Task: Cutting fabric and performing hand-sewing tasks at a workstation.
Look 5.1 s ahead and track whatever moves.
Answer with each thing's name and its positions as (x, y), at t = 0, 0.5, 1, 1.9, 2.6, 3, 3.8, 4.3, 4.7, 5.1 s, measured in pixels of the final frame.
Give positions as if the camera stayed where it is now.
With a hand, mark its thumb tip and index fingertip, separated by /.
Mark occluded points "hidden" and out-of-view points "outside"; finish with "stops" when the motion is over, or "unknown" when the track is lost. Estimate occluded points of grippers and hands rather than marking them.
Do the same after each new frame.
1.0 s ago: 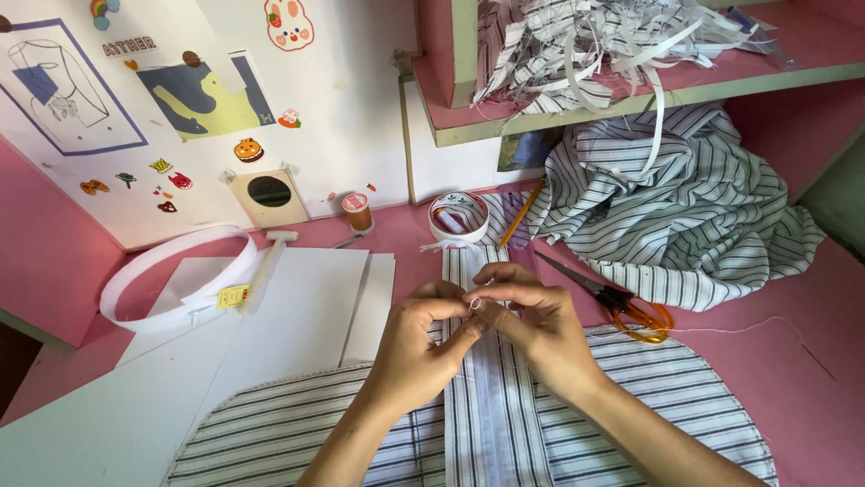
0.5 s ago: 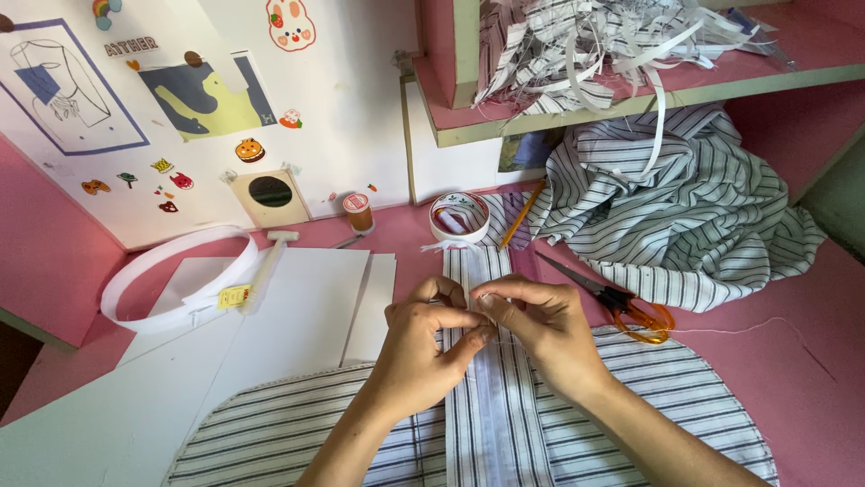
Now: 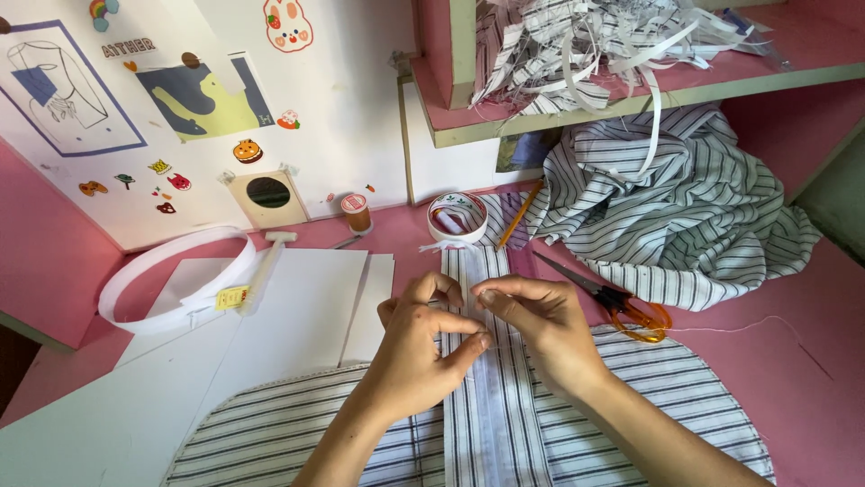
thin white thread: (481, 311) (482, 311) (481, 309) (462, 299) (474, 286) (464, 289) (460, 301) (475, 292) (463, 299) (460, 299)
left hand: (487, 343)/(491, 342) (490, 348)/(497, 352) (486, 349)/(494, 355) (422, 272)/(423, 271) (444, 309)/(457, 313) (459, 300)/(469, 288) (454, 306)/(449, 313) (462, 304)/(477, 289) (450, 299)/(454, 306) (449, 310)/(450, 311)
right hand: (485, 299)/(475, 290) (492, 296)/(482, 283) (492, 297)/(477, 287) (477, 304)/(475, 238) (489, 283)/(463, 280) (471, 304)/(456, 299) (466, 307)/(456, 306) (472, 302)/(458, 301) (470, 305)/(461, 304) (473, 301)/(462, 294)

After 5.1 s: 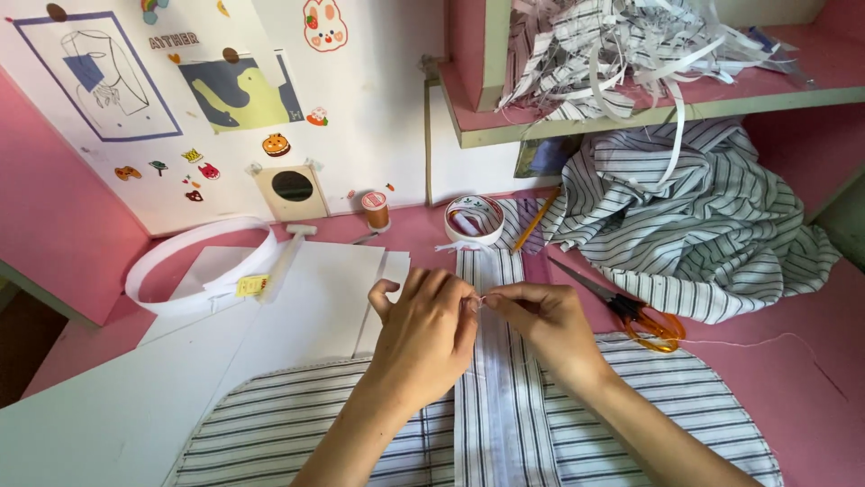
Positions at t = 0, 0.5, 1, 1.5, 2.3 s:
thin white thread: (480, 299) (487, 298) (480, 291) (492, 284) (504, 288)
left hand: (469, 308)/(469, 309) (475, 304)/(475, 303) (464, 293)/(469, 301) (458, 304)/(470, 296) (512, 323)/(508, 336)
right hand: (492, 302)/(481, 294) (494, 304)/(485, 298) (499, 299)/(481, 292) (499, 290)/(482, 287) (504, 287)/(487, 280)

